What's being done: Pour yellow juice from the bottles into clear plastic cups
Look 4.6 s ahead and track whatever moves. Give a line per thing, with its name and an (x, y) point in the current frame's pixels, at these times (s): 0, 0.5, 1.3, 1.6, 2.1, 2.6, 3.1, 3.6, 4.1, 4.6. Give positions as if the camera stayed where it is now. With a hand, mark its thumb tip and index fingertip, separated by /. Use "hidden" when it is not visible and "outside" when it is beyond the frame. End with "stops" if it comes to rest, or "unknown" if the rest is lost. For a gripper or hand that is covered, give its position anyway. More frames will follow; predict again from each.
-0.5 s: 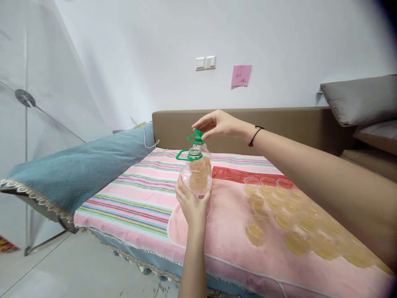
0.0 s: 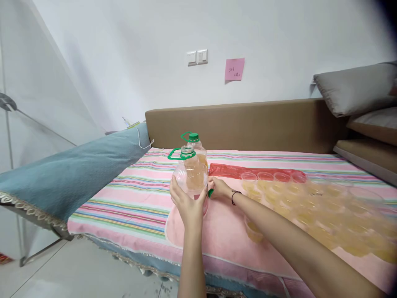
clear plastic bottle with pink label: (190, 180) (189, 181) (203, 177) stops
green bottle cap: (205, 168) (214, 191) stops
clear plastic cup: (252, 229) (252, 229) (252, 229) (252, 229) (252, 229) (252, 229) (252, 229) (252, 229) (254, 221) (258, 212)
clear plastic cup: (318, 225) (318, 225) (318, 225) (318, 225) (318, 225) (323, 226) (326, 234) (345, 236) (339, 231) (337, 228)
clear plastic cup: (296, 229) (296, 229) (296, 229) (296, 229) (296, 229) (300, 225) (298, 228) (312, 234) stops
left hand: (204, 187)/(173, 175) (204, 187)/(169, 174) (264, 216)/(256, 197) (273, 226)/(245, 198) (307, 248)/(297, 229) (318, 238)/(293, 215) (307, 237)/(288, 217) (305, 247)/(285, 215) (267, 232)/(252, 214) (277, 225)/(260, 209)

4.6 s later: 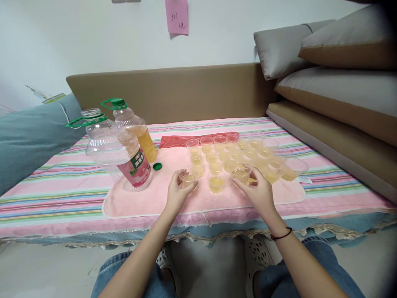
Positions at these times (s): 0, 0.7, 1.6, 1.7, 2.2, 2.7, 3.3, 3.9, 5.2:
clear plastic cup: (189, 175) (198, 174) (204, 173) (204, 173) (205, 173) (205, 173) (206, 172) (205, 172) (194, 166)
clear plastic cup: (241, 174) (237, 174) (236, 174) (236, 174) (236, 173) (235, 173) (236, 172) (236, 172) (289, 165)
left hand: (197, 182)/(188, 172) (202, 181)/(199, 163) (201, 180)/(203, 161) (201, 180)/(203, 161) (201, 179)/(204, 161) (201, 179)/(204, 160) (202, 179)/(205, 160) (202, 178)/(205, 160) (202, 169)/(191, 158)
right hand: (233, 178)/(241, 166) (232, 179)/(237, 165) (233, 179)/(237, 163) (233, 179)/(236, 162) (235, 179)/(235, 162) (235, 178)/(234, 161) (235, 178)/(233, 161) (234, 178)/(233, 161) (278, 169)/(292, 157)

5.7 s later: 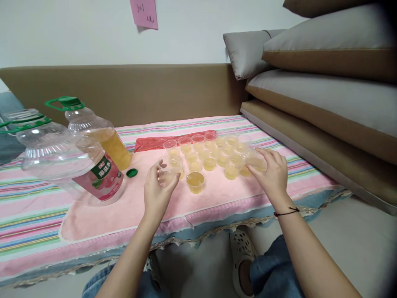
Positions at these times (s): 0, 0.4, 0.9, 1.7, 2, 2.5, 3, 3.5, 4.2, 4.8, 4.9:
clear plastic cup: (169, 172) (170, 173) (190, 161) (223, 153) (224, 153) (228, 150) (236, 152) (228, 147) (227, 147) (218, 173) (212, 181)
clear plastic cup: (253, 160) (248, 160) (240, 159) (250, 153) (257, 151) (265, 147) (269, 146) (259, 148) (260, 147) (251, 148) (248, 153)
left hand: (178, 173)/(164, 161) (179, 174)/(165, 161) (196, 165)/(187, 149) (221, 161)/(221, 146) (221, 161)/(226, 145) (222, 155)/(233, 145) (232, 153)/(243, 150) (226, 156)/(224, 139) (228, 155)/(225, 141) (226, 184)/(213, 167) (226, 192)/(215, 173)
right hand: (249, 164)/(255, 149) (248, 162)/(250, 149) (248, 157)/(238, 150) (254, 158)/(249, 145) (256, 156)/(258, 143) (260, 155)/(267, 141) (265, 154)/(274, 141) (256, 156)/(263, 142) (257, 155)/(264, 140) (245, 158)/(253, 145) (244, 161)/(251, 148)

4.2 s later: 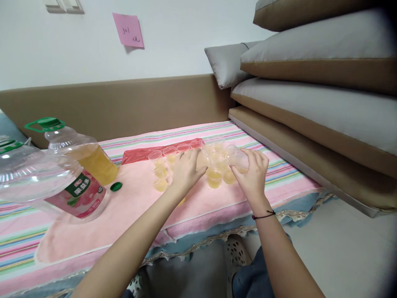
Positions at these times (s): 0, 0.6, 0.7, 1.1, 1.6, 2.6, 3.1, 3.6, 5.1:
clear plastic bottle with pink label: (48, 182) (48, 182) (48, 182) (48, 182) (48, 182) (48, 182) (48, 182) (48, 182) (43, 191)
clear plastic cup: (204, 159) (192, 186) (186, 195) (193, 203) (186, 206) (213, 189) (256, 153) (256, 150) (239, 159)
clear plastic cup: (236, 157) (226, 159) (221, 164) (207, 187) (199, 201) (222, 188) (260, 149) (259, 148) (240, 155)
clear plastic cup: (182, 200) (182, 200) (182, 200) (182, 200) (182, 200) (182, 200) (182, 200) (182, 200) (174, 200)
left hand: (205, 167)/(202, 153) (198, 198)/(188, 180) (199, 206)/(190, 186) (197, 218)/(193, 194) (192, 217)/(186, 199) (166, 221)/(157, 182) (140, 190)/(135, 181) (144, 189)/(139, 181) (86, 203)/(11, 205)
right hand: (234, 165)/(238, 150) (221, 169)/(227, 156) (216, 173)/(224, 160) (201, 199)/(198, 181) (200, 212)/(200, 176) (230, 204)/(228, 169) (261, 146)/(262, 138) (256, 141)/(255, 136) (166, 205)/(181, 187)

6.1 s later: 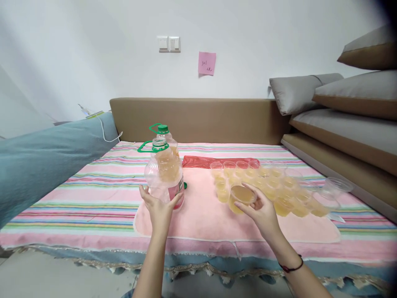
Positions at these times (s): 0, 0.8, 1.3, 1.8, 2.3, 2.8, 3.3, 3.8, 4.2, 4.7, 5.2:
clear plastic cup: (241, 199) (185, 151) (179, 148) (177, 147) (177, 148) (177, 147) (177, 146) (177, 144) (177, 143) (175, 141) (176, 139)
left hand: (181, 192)/(140, 183) (178, 194)/(148, 184) stops
right hand: (235, 202)/(242, 184) (179, 150)/(183, 138) (173, 147)/(177, 136) (170, 146)/(174, 135) (170, 147)/(173, 136) (168, 147)/(172, 136) (169, 146)/(173, 135) (169, 146)/(171, 134) (169, 145)/(169, 135) stops

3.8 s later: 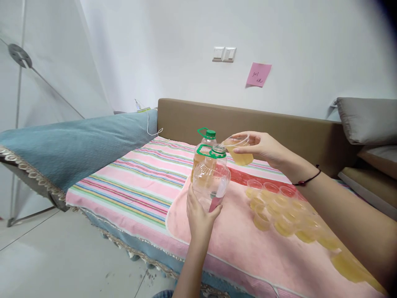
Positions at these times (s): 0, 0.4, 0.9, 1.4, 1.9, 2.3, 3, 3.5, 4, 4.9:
clear plastic cup: (239, 151) (240, 149) (240, 147) (240, 145) (240, 144) (240, 143) (239, 142) (238, 141) (238, 139) (234, 136)
left hand: (219, 204)/(192, 183) (218, 204)/(191, 183) (219, 203)/(191, 183) (220, 204)/(192, 183) (220, 204)/(191, 183) (222, 205)/(190, 183) (173, 192)/(174, 189) (183, 192)/(181, 191) (185, 192)/(182, 191) (186, 194)/(183, 191)
right hand: (232, 150)/(232, 138) (232, 150)/(230, 139) (233, 149)/(229, 139) (233, 149)/(227, 139) (233, 148)/(226, 139) (232, 147)/(226, 138) (230, 147)/(224, 140) (229, 147)/(224, 141) (228, 146)/(223, 141) (224, 147)/(220, 141)

